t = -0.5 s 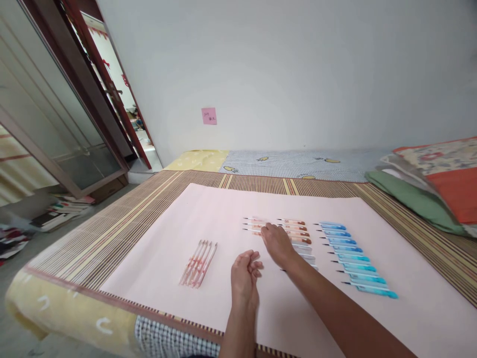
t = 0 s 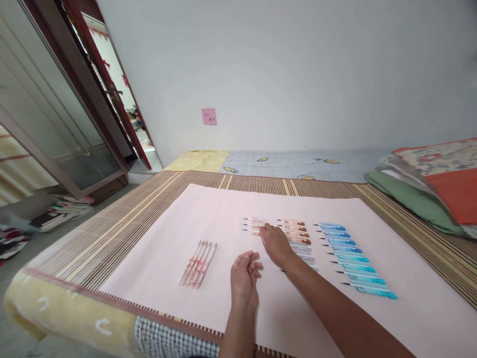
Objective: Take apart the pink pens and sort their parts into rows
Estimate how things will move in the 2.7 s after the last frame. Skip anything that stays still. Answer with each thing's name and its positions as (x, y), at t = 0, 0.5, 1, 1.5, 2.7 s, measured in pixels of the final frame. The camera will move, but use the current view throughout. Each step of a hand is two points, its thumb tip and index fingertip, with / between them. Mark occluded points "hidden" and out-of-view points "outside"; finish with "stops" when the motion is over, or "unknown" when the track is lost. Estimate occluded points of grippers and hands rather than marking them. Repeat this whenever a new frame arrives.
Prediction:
left hand: (250, 254)/(252, 252) (251, 252)/(253, 253) (252, 252)/(252, 253) (252, 252)/(252, 252) (253, 313)/(259, 328)
right hand: (262, 232)/(262, 236) (263, 232)/(261, 235) (269, 231)/(266, 232) (274, 236)/(276, 237) unknown

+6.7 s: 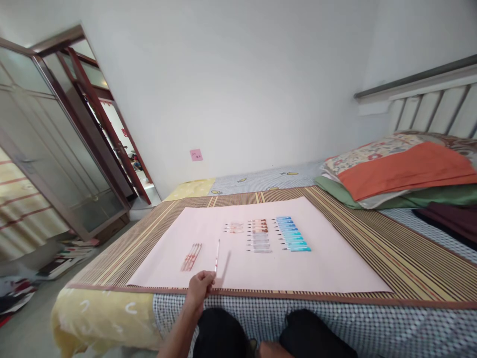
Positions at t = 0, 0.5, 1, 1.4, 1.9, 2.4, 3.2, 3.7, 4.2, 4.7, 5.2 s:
pink patterned pen (barrel): (217, 259) (230, 264) (224, 257) (224, 241) (236, 231) (239, 233) stops
left hand: (216, 269)/(212, 282) (231, 284)/(228, 293) (234, 275)/(233, 284) (213, 231)/(217, 233) (232, 235)/(232, 234) (233, 233)/(233, 240) (222, 232)/(233, 244) (226, 233)/(231, 240) (231, 237)/(229, 237) (228, 236)/(228, 241) (223, 233)/(226, 245)
right hand: outside (244, 323)/(245, 333) (224, 266)/(224, 278) (228, 239)/(230, 248) (235, 228)/(237, 235) (236, 230)/(237, 236) (234, 231)/(237, 239) (234, 231)/(237, 238) (233, 232)/(236, 238) stops

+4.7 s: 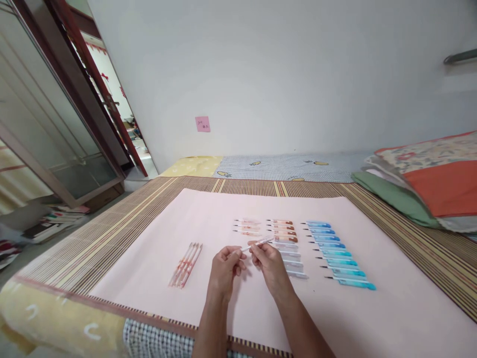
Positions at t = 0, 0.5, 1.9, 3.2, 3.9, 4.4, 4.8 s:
pink patterned pen (barrel): (257, 246) (257, 246) (263, 243) (227, 277) (232, 281) stops
white pen refill: hidden hidden (237, 246) (232, 240) (249, 243) (234, 252) (236, 263)
left hand: (245, 249)/(240, 251) (236, 242)/(238, 257) (224, 244)/(225, 253) (219, 240)/(219, 252) (230, 243)/(232, 254) (233, 244)/(236, 248) (239, 247)/(236, 259)
right hand: (251, 243)/(249, 245) (251, 244)/(249, 245) (266, 238)/(263, 242) (230, 260)/(233, 264) (265, 235)/(266, 242) (241, 250)/(245, 254) (250, 247)/(245, 247)

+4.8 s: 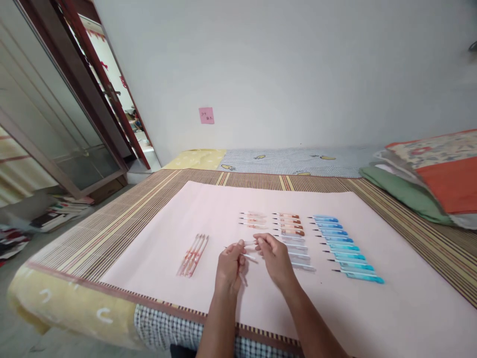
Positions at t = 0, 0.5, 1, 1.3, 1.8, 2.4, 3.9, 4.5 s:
white pen refill: (243, 255) (246, 256) (240, 253) (238, 253) (238, 252) (237, 252) (236, 252) (252, 233)
small clear pen tip cone: (256, 246) (254, 248) (260, 228) (259, 227) (259, 227) (260, 227) hidden hidden
left hand: (246, 239)/(243, 251) (251, 241)/(247, 253) (240, 239)/(241, 238) (237, 239)/(239, 238) (236, 237)/(238, 238) (235, 237)/(237, 239) (240, 240)/(243, 241) (233, 238)/(234, 242)
right hand: (258, 239)/(252, 238) (259, 250)/(257, 253) (265, 232)/(261, 232) (265, 231)/(260, 231) (264, 228)/(260, 230) (263, 230)/(260, 231) (248, 259)/(250, 262) (267, 234)/(264, 237)

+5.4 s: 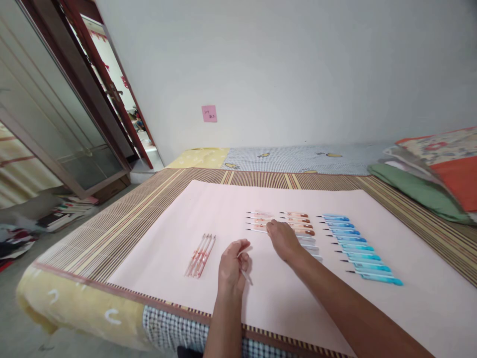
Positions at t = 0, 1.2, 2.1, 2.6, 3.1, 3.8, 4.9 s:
pink patterned pen (barrel): (244, 273) (243, 275) (237, 264) (257, 247) (267, 235) stops
left hand: (243, 238)/(245, 242) (241, 239)/(243, 242) (215, 233)/(236, 235) (220, 238)/(229, 236) (230, 241)/(233, 240) stops
right hand: (273, 230)/(269, 233) (272, 232)/(276, 232) (243, 263)/(247, 266) (260, 247)/(264, 254) (273, 233)/(273, 237) (272, 232)/(271, 236) (270, 234)/(270, 236)

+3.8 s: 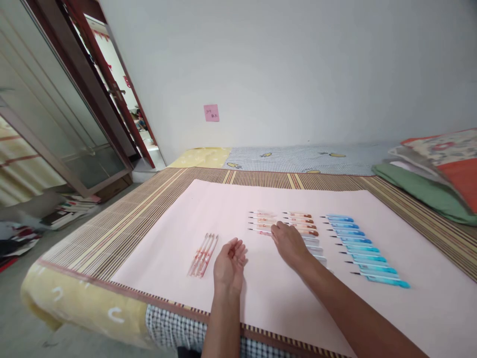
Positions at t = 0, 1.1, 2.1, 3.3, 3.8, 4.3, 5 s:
left hand: (234, 241)/(236, 240) (236, 241)/(237, 239) (235, 241)/(237, 239) (234, 241)/(236, 240) (232, 240)/(233, 238) (256, 245)/(245, 262) (230, 250)/(231, 257)
right hand: (275, 232)/(274, 236) (272, 234)/(273, 236) (270, 232)/(270, 237) (276, 232)/(276, 238) (257, 252)/(259, 260) (240, 285)/(234, 286) (237, 285)/(234, 284)

